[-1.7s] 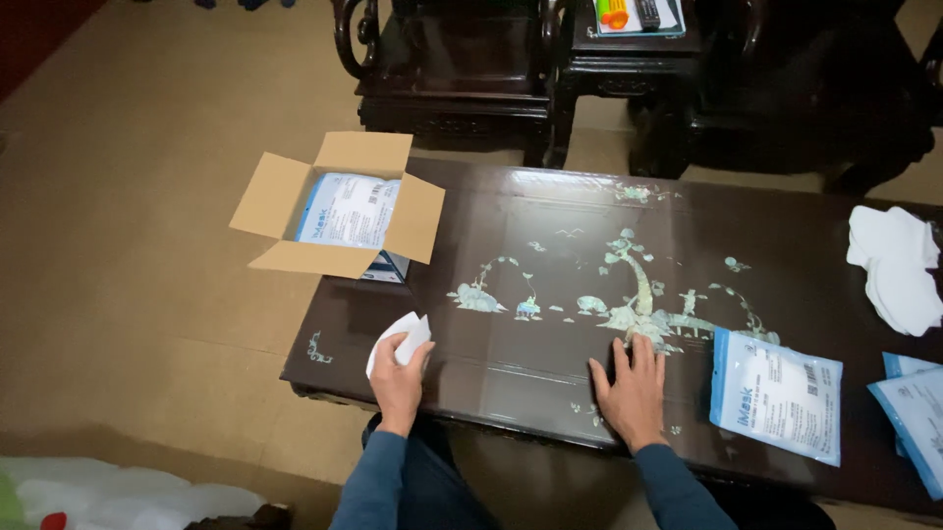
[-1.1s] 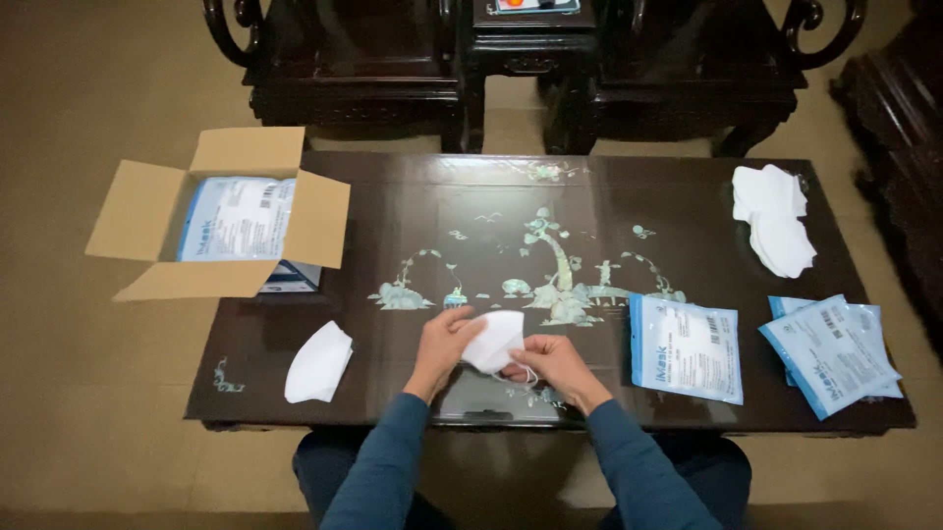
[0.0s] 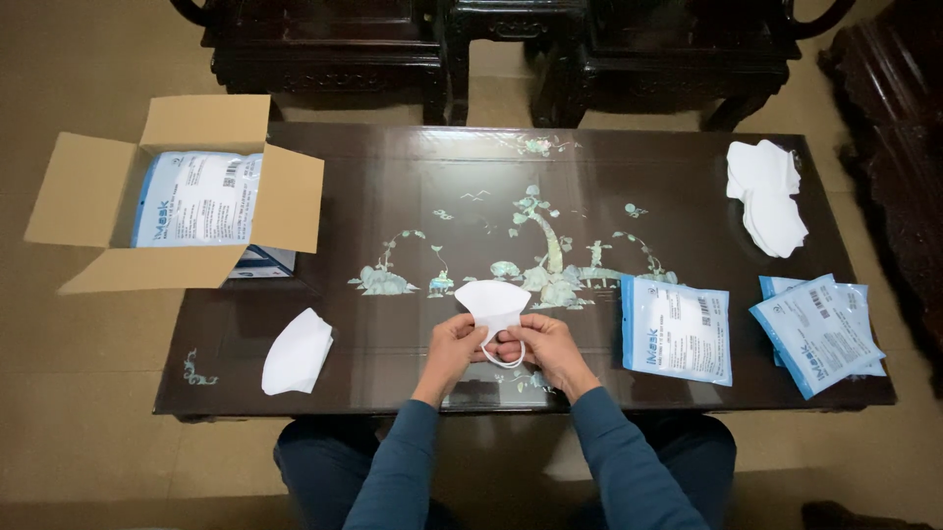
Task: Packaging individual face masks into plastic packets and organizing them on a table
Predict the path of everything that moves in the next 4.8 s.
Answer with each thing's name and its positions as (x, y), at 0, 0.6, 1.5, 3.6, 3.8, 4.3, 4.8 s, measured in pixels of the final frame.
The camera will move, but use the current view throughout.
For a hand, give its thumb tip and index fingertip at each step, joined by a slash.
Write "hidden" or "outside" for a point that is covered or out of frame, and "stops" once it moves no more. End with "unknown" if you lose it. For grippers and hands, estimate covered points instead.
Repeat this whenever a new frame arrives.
blue and white plastic mask packet: (675, 330) (675, 330) (681, 328) (558, 316) (548, 318) (531, 322) (517, 325)
white folded face mask: (492, 306) (494, 340) (481, 341) hidden hidden hidden hidden
left hand: (485, 328)/(485, 320) (450, 305)/(465, 307) (484, 338)/(484, 339) unknown
right hand: (507, 331)/(505, 327) (505, 336)/(508, 327) (641, 336)/(650, 338) (574, 342)/(563, 331) unknown

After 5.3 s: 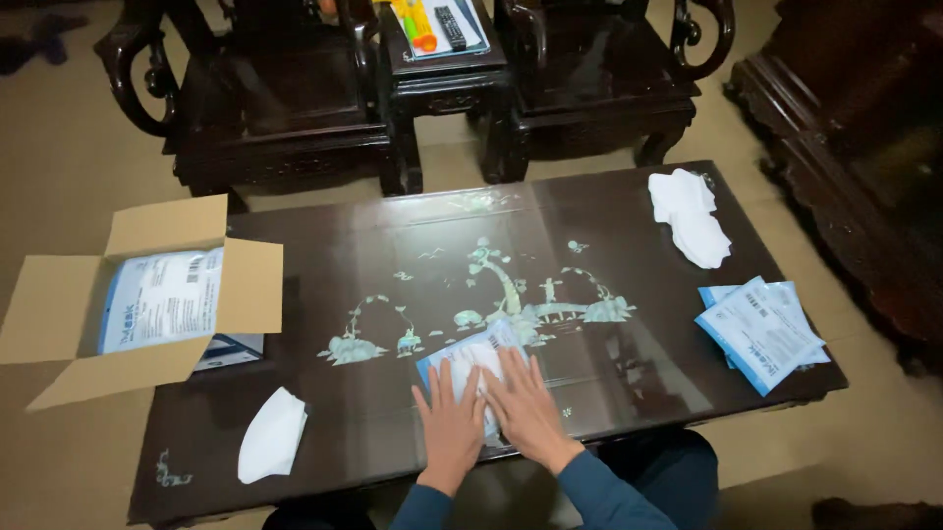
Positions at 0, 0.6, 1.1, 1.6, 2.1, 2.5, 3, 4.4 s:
blue and white plastic mask packet: (471, 374) (486, 376) (485, 360) (499, 390) (634, 351) stops
left hand: (481, 398)/(474, 365) (445, 370)/(430, 350) (432, 372)/(419, 350) (436, 387)/(423, 354) (427, 393)/(415, 368) (423, 392)/(411, 369) (278, 431)/(239, 425) (276, 435)/(246, 436)
right hand: (489, 397)/(487, 365) (513, 394)/(505, 379) (513, 391)/(498, 375) (472, 411)/(467, 378) (605, 365)/(598, 343) (523, 386)/(519, 356) (493, 388)/(493, 357) (490, 387)/(492, 357)

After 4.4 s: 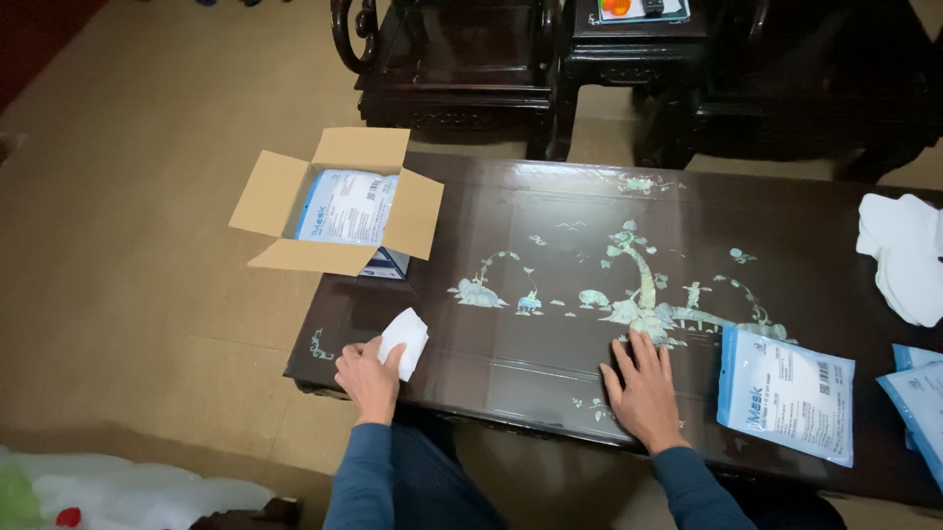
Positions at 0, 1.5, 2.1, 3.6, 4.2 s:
blue and white plastic mask packet: (785, 395) (785, 395) (785, 395) (709, 365) (672, 364)
white folded face mask: (402, 340) (591, 331) (590, 339) (625, 378) (617, 384)
left hand: (401, 347)/(378, 340) (575, 325)/(559, 318) (575, 358)/(573, 351) (641, 376)/(632, 375) (633, 373)/(634, 384)
right hand: (604, 371)/(613, 342) (595, 350)/(595, 346) (606, 355)/(602, 347) (672, 380)/(677, 381) (643, 380)/(649, 378)

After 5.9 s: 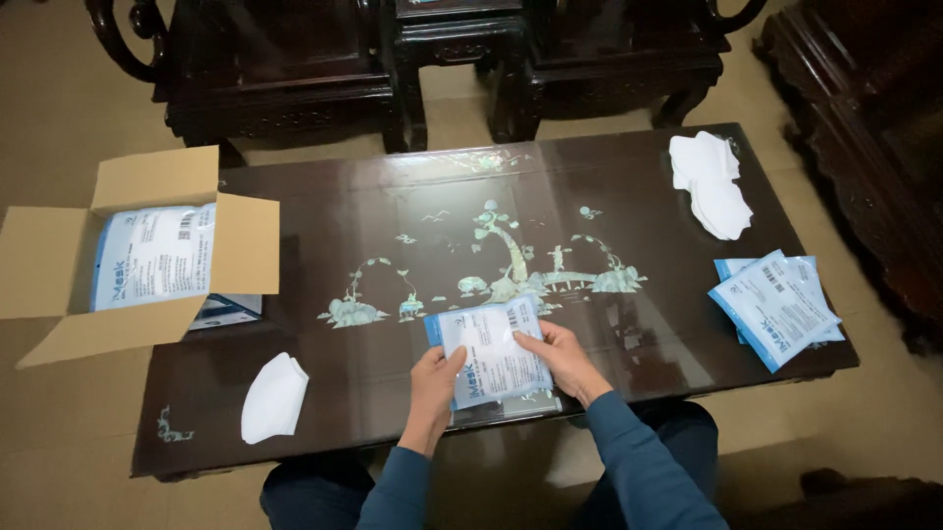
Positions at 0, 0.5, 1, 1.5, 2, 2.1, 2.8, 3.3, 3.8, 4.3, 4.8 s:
blue and white plastic mask packet: (491, 352) (469, 350) (467, 355) (491, 360) (636, 326) stops
white folded face mask: (274, 399) (274, 399) (274, 399) (274, 399) (274, 399) (274, 399) (274, 399) (288, 370) (289, 373) (451, 347) (468, 317)
left hand: (466, 350)/(463, 352) (462, 358)/(429, 329) (459, 360)/(401, 331) (470, 354)/(456, 346) (446, 365)/(431, 335) (447, 365)/(431, 336) (348, 358)/(324, 341) (284, 370)/(250, 361) (286, 372)/(279, 371) (440, 340)/(431, 339) (466, 344)/(463, 339)
right hand: (509, 338)/(510, 329) (492, 343)/(514, 303) (481, 356)/(507, 316) (506, 362)/(517, 338) (652, 327)/(677, 310) (656, 327)/(700, 303) (485, 346)/(503, 316) (484, 345)/(502, 316) (484, 346)/(504, 318) (458, 363)/(458, 353) (477, 332)/(480, 337)

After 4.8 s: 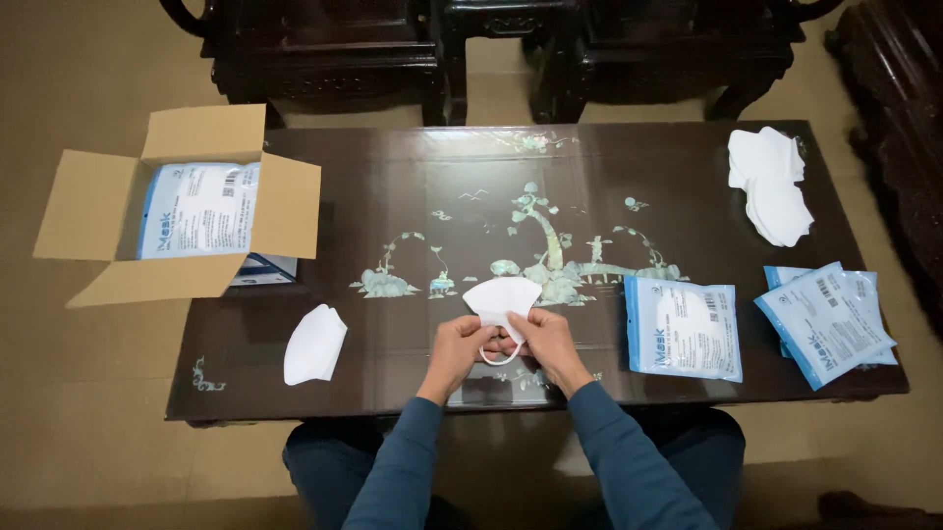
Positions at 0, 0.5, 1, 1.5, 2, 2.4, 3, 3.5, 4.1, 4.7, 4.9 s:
blue and white plastic mask packet: (682, 327) (682, 327) (682, 327) (681, 329) (602, 321) (573, 328) (544, 332) (518, 344) (515, 341) (501, 331) (501, 330)
white folded face mask: (501, 302) (500, 322) (485, 333) (481, 339) (539, 353) (532, 357) hidden hidden hidden hidden hidden
left hand: (497, 329)/(494, 323) (486, 330)/(489, 320) (454, 314)/(484, 316) (494, 321)/(486, 325) (548, 342)/(541, 343) (538, 345)/(534, 346) (528, 328)/(553, 330) (511, 338)/(499, 341) (495, 341)/(463, 323) (487, 337)/(442, 309) (487, 339)/(472, 311)
right hand: (509, 318)/(511, 323) (512, 333)/(509, 326) (503, 334)/(509, 327) (633, 329)/(667, 316) (574, 347)/(581, 349) (553, 349)/(558, 346) (525, 371)/(530, 366) (545, 333)/(548, 313) (538, 320)/(539, 319) (502, 342)/(505, 310) (495, 350)/(498, 320)

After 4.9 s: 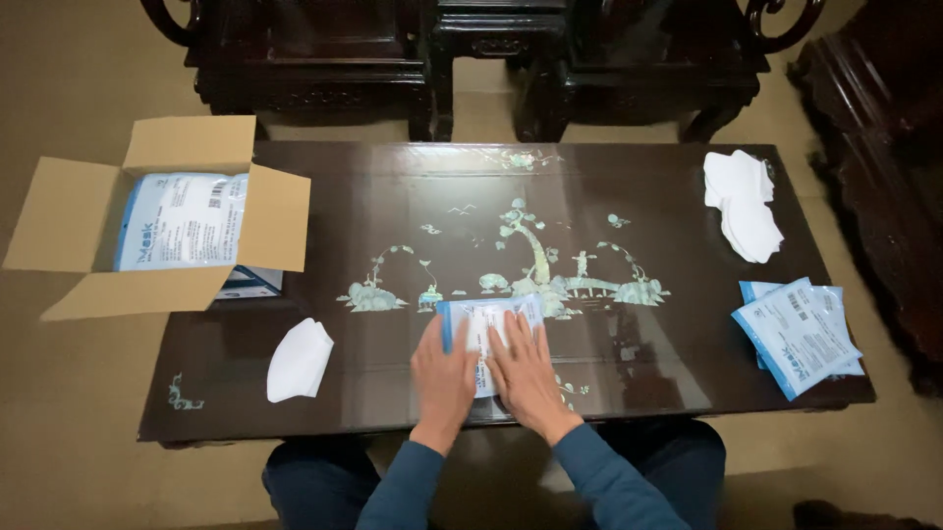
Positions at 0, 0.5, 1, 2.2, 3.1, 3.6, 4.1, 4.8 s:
blue and white plastic mask packet: (491, 343) (549, 341) (646, 337) (679, 347) stops
white folded face mask: (299, 361) (299, 361) (299, 361) (299, 361) (305, 355) (474, 348) (485, 314) (481, 363)
left hand: (476, 352)/(461, 324) (426, 347)/(418, 326) (427, 346)/(420, 327) (354, 344)/(345, 330) (307, 364)/(297, 364) (473, 348)/(458, 345) (480, 331)/(471, 331) (456, 338)/(467, 331)
right hand: (484, 363)/(487, 334) (539, 357)/(538, 320) (623, 346)/(624, 319) (535, 339)/(556, 311) (531, 339)/(554, 312) (489, 350)/(482, 343) (491, 336)/(494, 334) (488, 349)/(491, 340)

